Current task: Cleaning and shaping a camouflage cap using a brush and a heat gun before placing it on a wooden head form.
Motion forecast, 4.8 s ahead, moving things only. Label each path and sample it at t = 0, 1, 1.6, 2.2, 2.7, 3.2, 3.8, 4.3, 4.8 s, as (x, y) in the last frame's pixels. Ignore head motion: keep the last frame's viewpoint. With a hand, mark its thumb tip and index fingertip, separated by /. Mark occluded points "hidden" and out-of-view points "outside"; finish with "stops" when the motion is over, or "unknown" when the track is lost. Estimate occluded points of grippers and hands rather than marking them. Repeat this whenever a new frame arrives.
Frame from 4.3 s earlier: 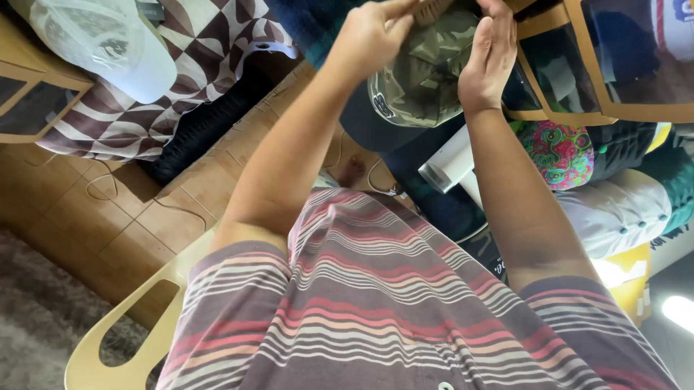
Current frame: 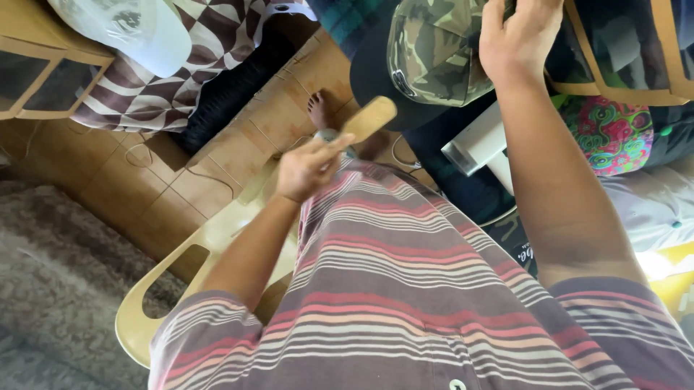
camouflage cap with black brim: (434, 56) (451, 46) (449, 58) (456, 31) (462, 14) (461, 30) (499, 16) (468, 69) (473, 71)
wooden brush: (362, 125) (473, 20) (534, 21) outside outside outside (507, 105) (527, 78) (507, 91)
left hand: (338, 152)/(350, 140) (419, 74)/(444, 48) (476, 34)/(512, 18) outside outside outside (410, 90)/(457, 92) (479, 15)/outside (499, 4)/outside
right hand: outside (515, 42)/(533, 10) (479, 87)/(524, 53) (498, 61)/(536, 41) (509, 44)/(533, 37) (492, 75)/(512, 71) (459, 127)/(515, 124) (497, 112)/(526, 92) (494, 119)/(511, 100)

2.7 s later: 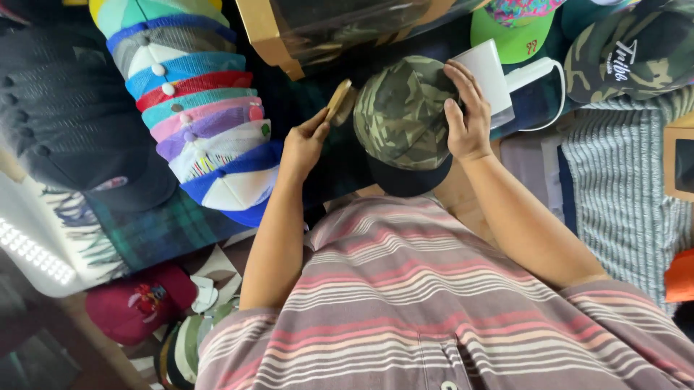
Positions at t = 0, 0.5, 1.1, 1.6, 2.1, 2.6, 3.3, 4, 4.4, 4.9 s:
camouflage cap with black brim: (406, 121) (410, 119) (437, 114) (440, 119) (443, 115) (446, 115) (463, 115) (443, 135) stops
wooden brush: (337, 106) (339, 131) (518, 106) (488, 57) (486, 66) (471, 45) (466, 68) (483, 141) (471, 164) (448, 215)
left hand: (327, 124)/(326, 108) (330, 162)/(328, 143) (462, 194)/(476, 157) (408, 104)/(391, 77) (411, 93)/(384, 73) (411, 96)/(389, 75) (450, 105)/(443, 78) (444, 116)/(447, 79) stops
right hand: (451, 99)/(445, 69) (460, 108)/(461, 88) (488, 145)/(513, 104) (474, 90)/(469, 61) (475, 87)/(462, 66) (469, 48)/(445, 38) (458, 87)/(447, 72) (461, 162)/(470, 140) (441, 185)/(454, 163) (427, 240)/(435, 219)

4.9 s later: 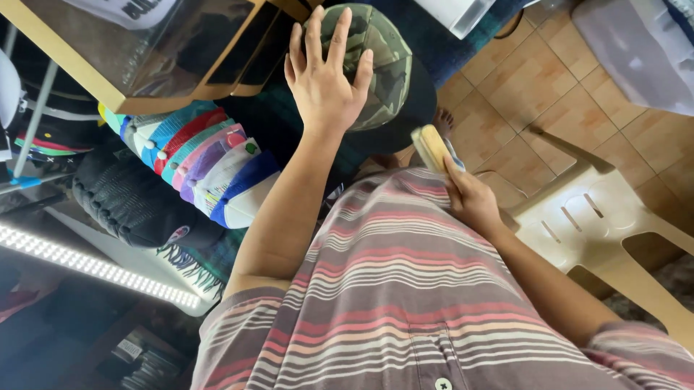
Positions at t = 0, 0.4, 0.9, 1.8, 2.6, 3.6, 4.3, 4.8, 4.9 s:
camouflage cap with black brim: (380, 74) (378, 79) (375, 79) (369, 79) (372, 65) (364, 55) (352, 76) (339, 98) (337, 99)
wooden brush: (436, 152) (414, 35) (408, 156) (447, 79) (426, 51) stops
white handheld heat gun (steamer): (458, 13) (458, 13) (458, 13) (458, 13) (458, 13) outside outside (429, 19) (421, 22)
left hand: (368, 52)/(346, 12) (363, 56)/(343, 19) (364, 55)/(341, 18) (364, 61)/(344, 21) (365, 55)/(346, 18) (343, 54)/(312, 37) (347, 77)/(325, 58) (344, 116)/(306, 98) (347, 122)/(307, 100)
right hand: (447, 183)/(446, 157) (424, 64)/(426, 33) (431, 177)/(417, 160) (457, 107)/(464, 89) (489, 52)/(479, 38) (493, 18)/outside (487, 32)/(477, 12) (477, 59)/(473, 39) (463, 68)/(460, 49)

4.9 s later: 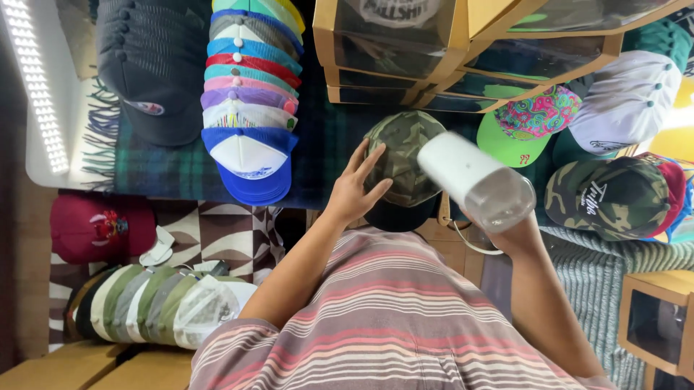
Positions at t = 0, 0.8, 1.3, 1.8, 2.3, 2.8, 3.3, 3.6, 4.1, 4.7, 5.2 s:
white handheld heat gun (steamer): (475, 180) (469, 158) (458, 144) (486, 149) (526, 140) (516, 172) (482, 220) (463, 239) (409, 249) (368, 228) (463, 243)
left hand: (389, 182)/(384, 146) (370, 186)/(365, 155) (381, 191)/(365, 161) (385, 192)/(363, 160) (379, 187)/(362, 159) (375, 184)/(362, 155) (357, 198)/(359, 194) (360, 195)/(360, 198) (356, 182)/(367, 192) (347, 180)/(366, 194) (342, 173)/(366, 192)
right hand: (465, 223)/(471, 212) (459, 202)/(467, 197) (466, 173)/(474, 171) (485, 175)/(496, 178) (504, 163)/(501, 171) (488, 194)/(490, 193) (456, 233)/(457, 235) (437, 250)/(435, 254) (400, 269)/(412, 262) (375, 254)/(385, 243) (428, 260)/(432, 264)

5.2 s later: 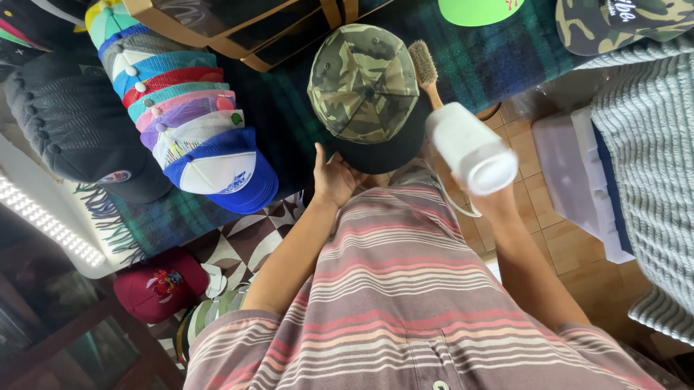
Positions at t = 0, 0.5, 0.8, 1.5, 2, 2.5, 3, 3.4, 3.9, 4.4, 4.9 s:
camouflage cap with black brim: (365, 92) (363, 95) (300, 103) (366, 112) (352, 97) (350, 97) (351, 95) (353, 94) (365, 90) stops
white handheld heat gun (steamer): (471, 147) (476, 50) (349, 80) (313, 59) (245, 84) (240, 91) (268, 137) (293, 165) (352, 189) (474, 113) (511, 66)
left hand: (315, 140)/(350, 144) (318, 129)/(309, 116) (366, 140)/(312, 87) (322, 106)/(268, 56) (270, 113)/(257, 108) (262, 119)/(249, 110) (276, 160)/(279, 160) (305, 188)/(299, 187) (376, 203)/(375, 205) (502, 155)/(491, 141) (509, 124)/(511, 80)
right hand: (445, 181)/(452, 182) (439, 84)/(449, 109) (352, 126)/(363, 114) (371, 41)/(365, 25) (375, 46)/(365, 29) (375, 41)/(366, 27) (375, 41)/(365, 25) (376, 39)/(367, 24) (431, 100)/(428, 73) (487, 183)/(458, 143) (516, 120)/(506, 101)

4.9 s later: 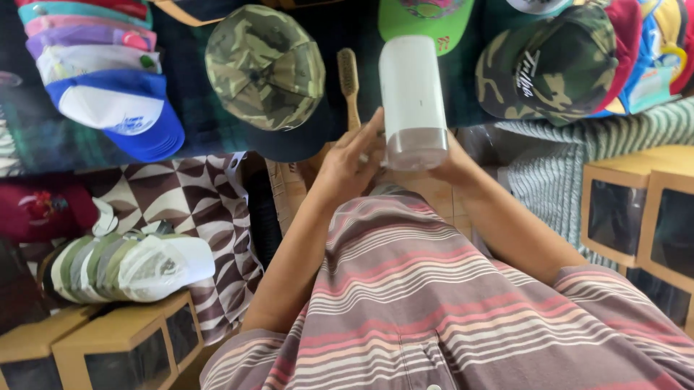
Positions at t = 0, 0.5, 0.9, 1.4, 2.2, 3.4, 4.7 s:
camouflage cap with black brim: (267, 76) (267, 76) (267, 76) (273, 78) (268, 71) (270, 71) (278, 96)
white handheld heat gun (steamer): (413, 103) (378, 80) (361, 18) outside (398, 71) (385, 87) (363, 147)
left hand: (381, 153)/(382, 113) (294, 166)/(293, 146) (268, 147)/(245, 140) (264, 132)/(256, 117) (205, 65)/(202, 52) (205, 53)/(197, 44) (298, 148)/(292, 151)
right hand: (405, 154)/(402, 134) (401, 107)/(400, 80) (350, 60)/(359, 64) (314, 30)/(321, 23) (385, 104)/(387, 105) (377, 125)/(380, 118) (360, 173)/(363, 166)

